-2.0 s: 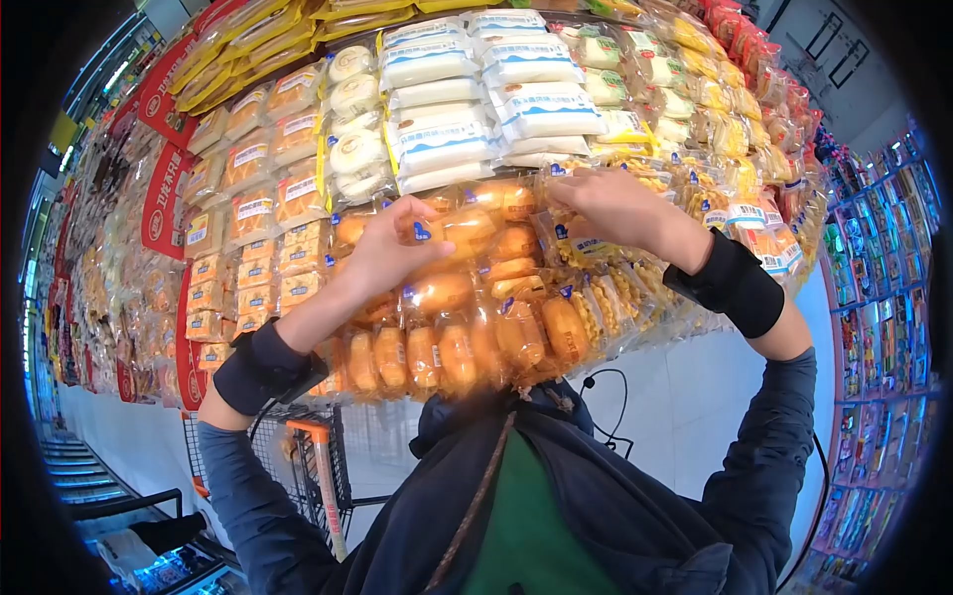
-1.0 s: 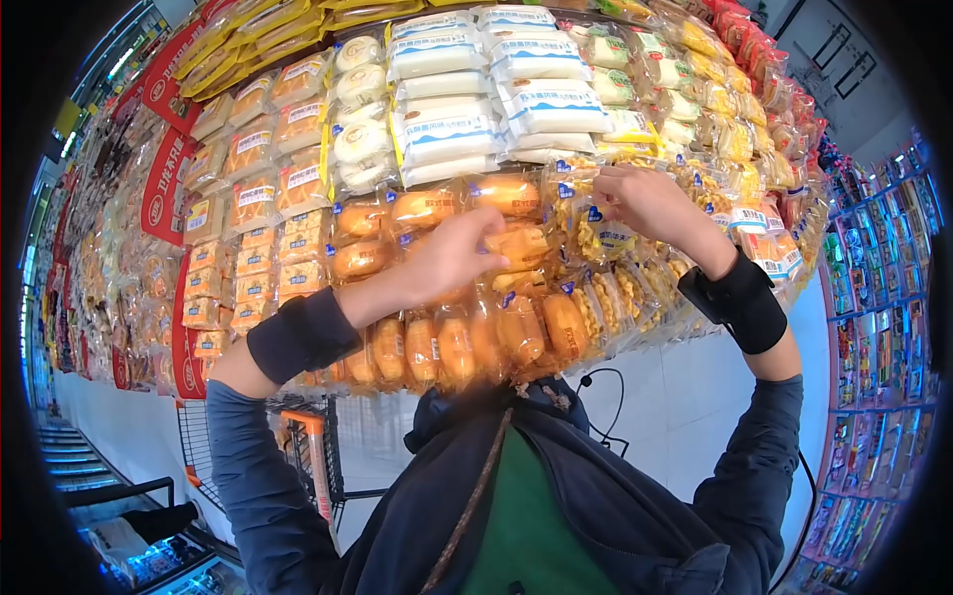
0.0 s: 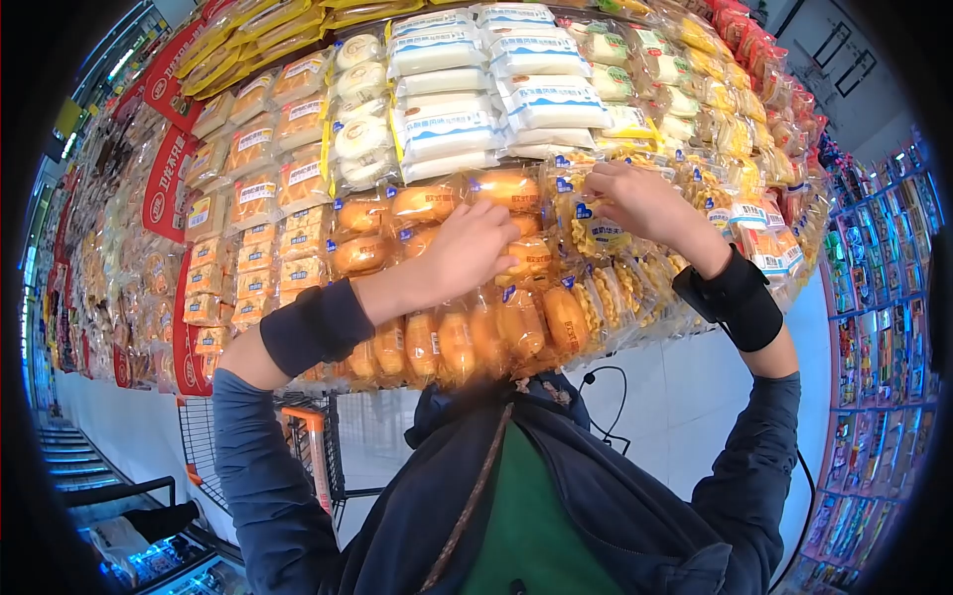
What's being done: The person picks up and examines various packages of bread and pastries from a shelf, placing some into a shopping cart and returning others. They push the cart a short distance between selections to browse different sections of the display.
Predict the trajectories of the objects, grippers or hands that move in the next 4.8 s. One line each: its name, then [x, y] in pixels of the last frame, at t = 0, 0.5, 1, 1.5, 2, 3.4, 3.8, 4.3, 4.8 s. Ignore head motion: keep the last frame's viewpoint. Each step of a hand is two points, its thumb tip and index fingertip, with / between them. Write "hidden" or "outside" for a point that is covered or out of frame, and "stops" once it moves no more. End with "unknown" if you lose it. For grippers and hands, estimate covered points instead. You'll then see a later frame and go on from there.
wrapped golden bread roll: [426, 202] [427, 201] [413, 195] [454, 201] [460, 154] [456, 185] [452, 175] [414, 195] [430, 192]
left hand: [512, 261]/[511, 239] [432, 219]/[435, 179] [406, 221]/[413, 174] [446, 239]/[478, 171] [390, 164]/[392, 145] [396, 188]/[391, 191] [439, 206]/[437, 139] [394, 220]/[394, 168] [413, 217]/[425, 171]
right hand: [603, 212]/[594, 194] [627, 194]/[625, 169] [599, 191]/[599, 170] [506, 197]/[512, 190] [520, 158]/[532, 163] [518, 181]/[538, 183] [501, 167]/[518, 170] [566, 151]/[560, 162] [578, 164]/[569, 176]

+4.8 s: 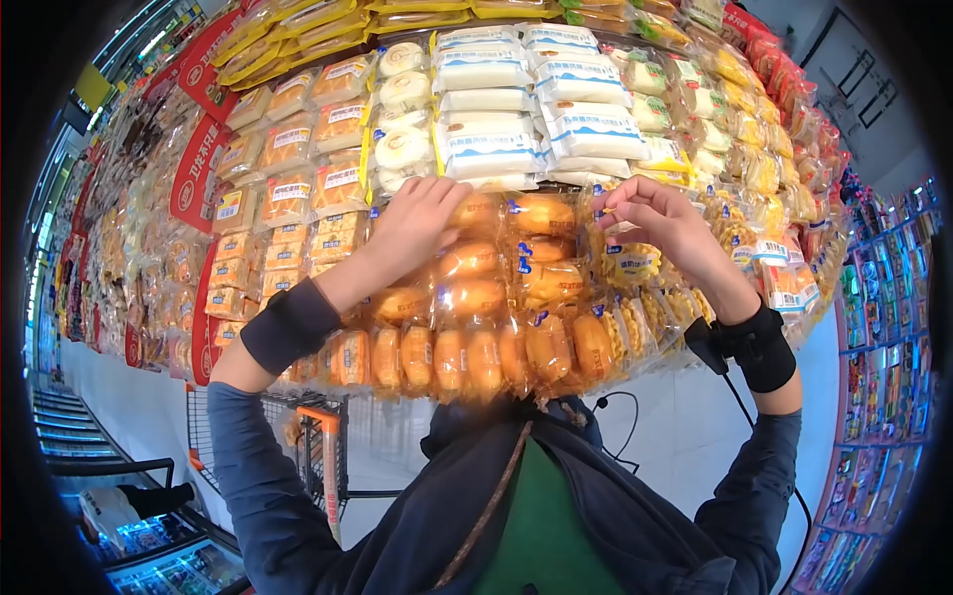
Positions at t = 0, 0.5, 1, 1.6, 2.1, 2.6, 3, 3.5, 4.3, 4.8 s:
left hand: [451, 234]/[468, 190] [454, 234]/[471, 194] [464, 234]/[476, 196] [445, 266]/[448, 227] [283, 286]/[262, 254] [331, 347]/[299, 318] [361, 384]/[325, 357] [371, 430]/[325, 420] [300, 514]/[268, 510] [326, 560]/[299, 556]
right hand: [621, 200]/[611, 210] [621, 203]/[611, 210] [612, 204]/[602, 212] [637, 216]/[626, 218] [704, 287]/[690, 266] [707, 342]/[686, 313] [713, 365]/[684, 327] [714, 389]/[673, 357] [455, 534]/[447, 508] [341, 500]/[306, 486]

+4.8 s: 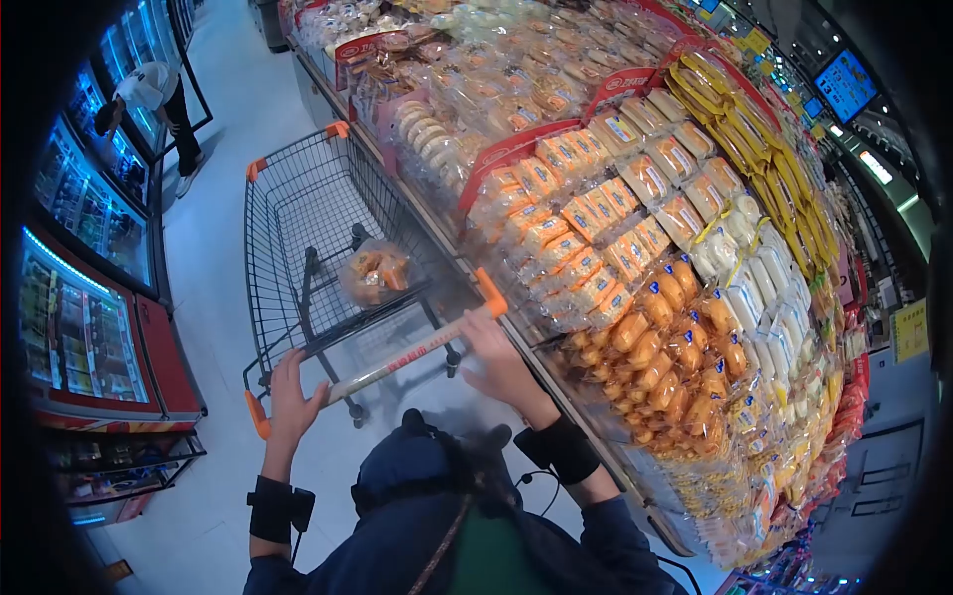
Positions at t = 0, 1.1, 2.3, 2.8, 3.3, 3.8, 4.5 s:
wire shopping cart with orange trim: [331, 256] [333, 252] [330, 255] [335, 265] [342, 278] [347, 297] [365, 326]
left hand: [322, 386]/[299, 352] [315, 406]/[306, 406] [313, 406]/[304, 402] [328, 422]/[317, 418] [343, 440]/[331, 438] [362, 465]/[350, 465] [378, 507]/[367, 508]
right hand: [465, 368]/[461, 326] [460, 338]/[463, 331] [459, 337]/[458, 331] [474, 348]/[472, 341] [490, 366]/[487, 359] [504, 390]/[502, 382] [519, 439]/[519, 429]

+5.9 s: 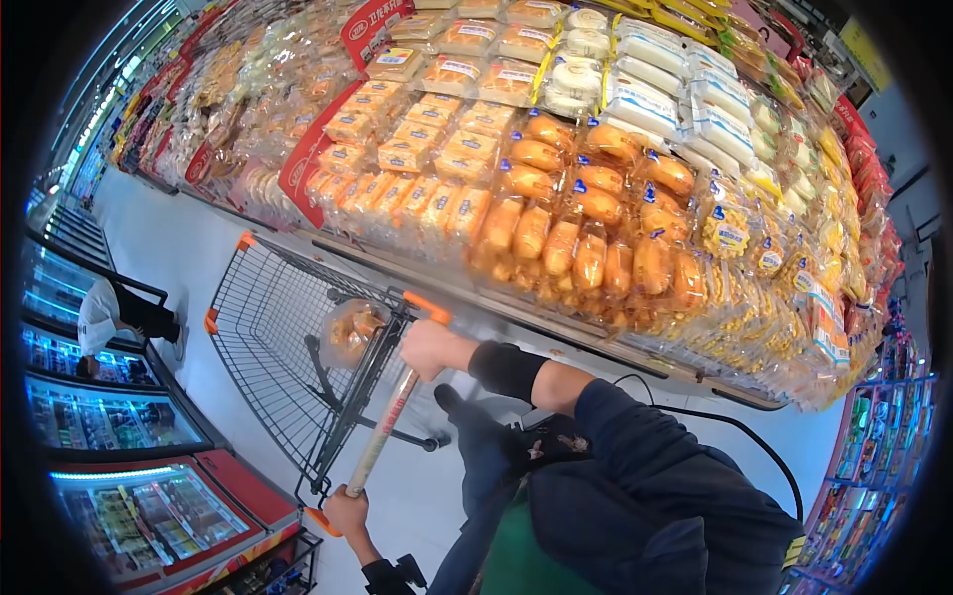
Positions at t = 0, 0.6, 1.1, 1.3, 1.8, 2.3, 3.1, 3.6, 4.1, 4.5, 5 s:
wire shopping cart with orange trim: [301, 350] [228, 298] [213, 273] [211, 262] [215, 256] [212, 246] [205, 156] stops
orange sachima pastry pack with blue label: [401, 158] [401, 158] [401, 158] [401, 158] [401, 158] [401, 158] [405, 118] [361, 129] [353, 133] [357, 139] [399, 135]
left hand: [356, 489]/[350, 495] [266, 412]/[261, 416] [271, 310]/[252, 298] [270, 298]/[252, 285] [263, 278]/[253, 286] [258, 271]/[248, 279] [247, 152]/[245, 136] [339, 149]/[350, 100] [335, 145]/[336, 112] [336, 160]/[343, 119] [341, 184]/[346, 151]
right hand: [430, 368]/[427, 361] [311, 296]/[305, 289] [277, 274]/[271, 264] [271, 269]/[262, 257] [294, 221]/[286, 215] [401, 133]/[404, 120] [403, 134]/[418, 109] [372, 158]/[373, 107] [384, 159]/[368, 110] [378, 176]/[382, 123] [411, 158]/[411, 116]

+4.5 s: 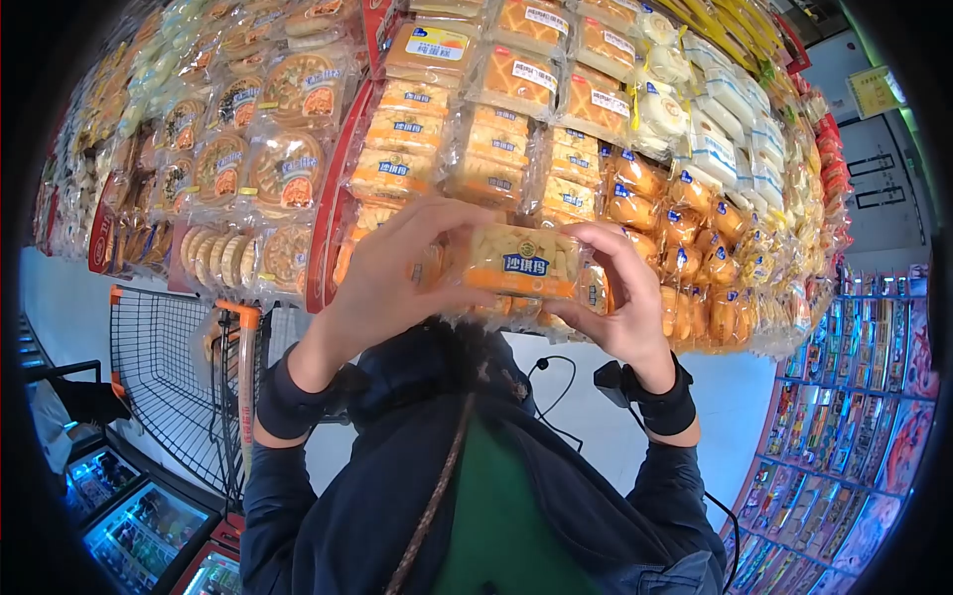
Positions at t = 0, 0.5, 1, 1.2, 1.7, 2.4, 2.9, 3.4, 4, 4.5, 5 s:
orange sachima pastry pack with blue label: [521, 262] [585, 252] [496, 180] [492, 195] [483, 213] [478, 215] [486, 214] stops
orange sachima pastry pack with blue label: [375, 220] [375, 220] [375, 220] [375, 220] [375, 220] [375, 220] [377, 228] [380, 260] [441, 293] [440, 291] [430, 333]
left hand: [482, 297]/[485, 221] [468, 317]/[476, 267] [515, 315]/[507, 247] [510, 323]/[504, 256] [507, 333]/[510, 261] [490, 337]/[497, 288] [347, 316]/[339, 316] [319, 293]/[303, 255] [386, 329]/[376, 243] [365, 318]/[379, 246] [372, 352]/[382, 308]
right hand: [549, 309]/[565, 235] [594, 281]/[611, 230] [505, 213]/[520, 168] [505, 226]/[513, 178] [501, 235]/[489, 195] [500, 229]/[490, 202] [413, 262]/[406, 231] [405, 304]/[401, 241] [499, 337]/[501, 256] [491, 329]/[500, 270] [484, 357]/[476, 319]

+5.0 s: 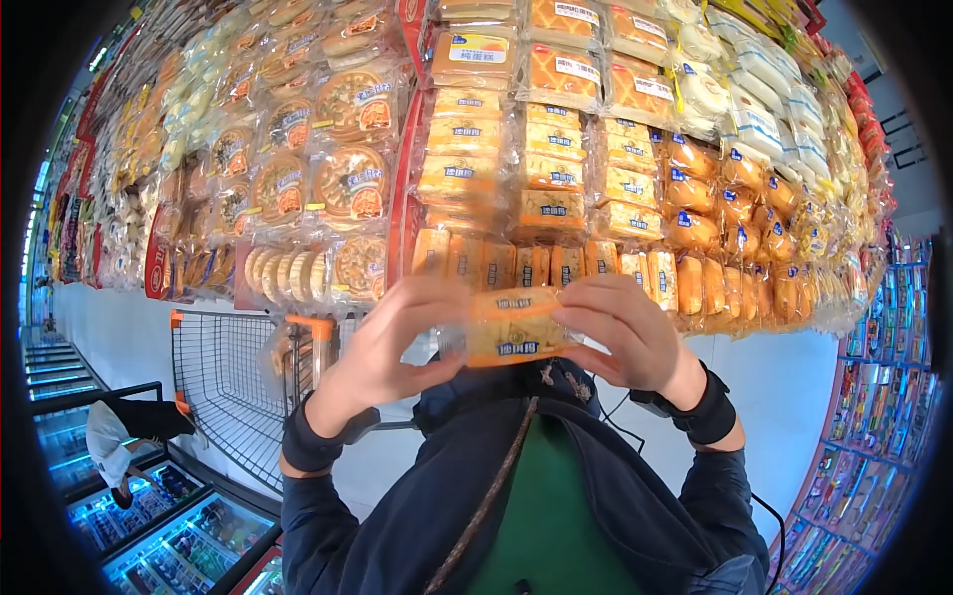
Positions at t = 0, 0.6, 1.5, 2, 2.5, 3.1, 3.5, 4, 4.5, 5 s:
wire shopping cart with orange trim: [241, 384] [241, 384] [241, 384] [241, 384] [241, 384] [241, 384] [241, 384] [241, 384] [241, 384] [256, 400]
orange sachima pastry pack with blue label: [514, 327] [469, 258] [441, 235] [459, 233] stops
left hand: [456, 351]/[467, 306] [415, 314]/[401, 265] [418, 316]/[417, 279] [440, 329]/[446, 301] [535, 323]/[546, 290] [581, 360]/[581, 329] [544, 410]/[533, 386] [485, 449]/[462, 429] [353, 498]/[323, 491] [339, 524]/[317, 519]
right hand: [566, 348]/[560, 310] [518, 293]/[501, 251] [461, 265]/[446, 240] [734, 247]/[742, 224] [702, 316]/[715, 297] [688, 378]/[695, 360] [654, 405]/[652, 392] [602, 415]/[595, 403] [501, 440]/[493, 431] [345, 427]/[311, 420]

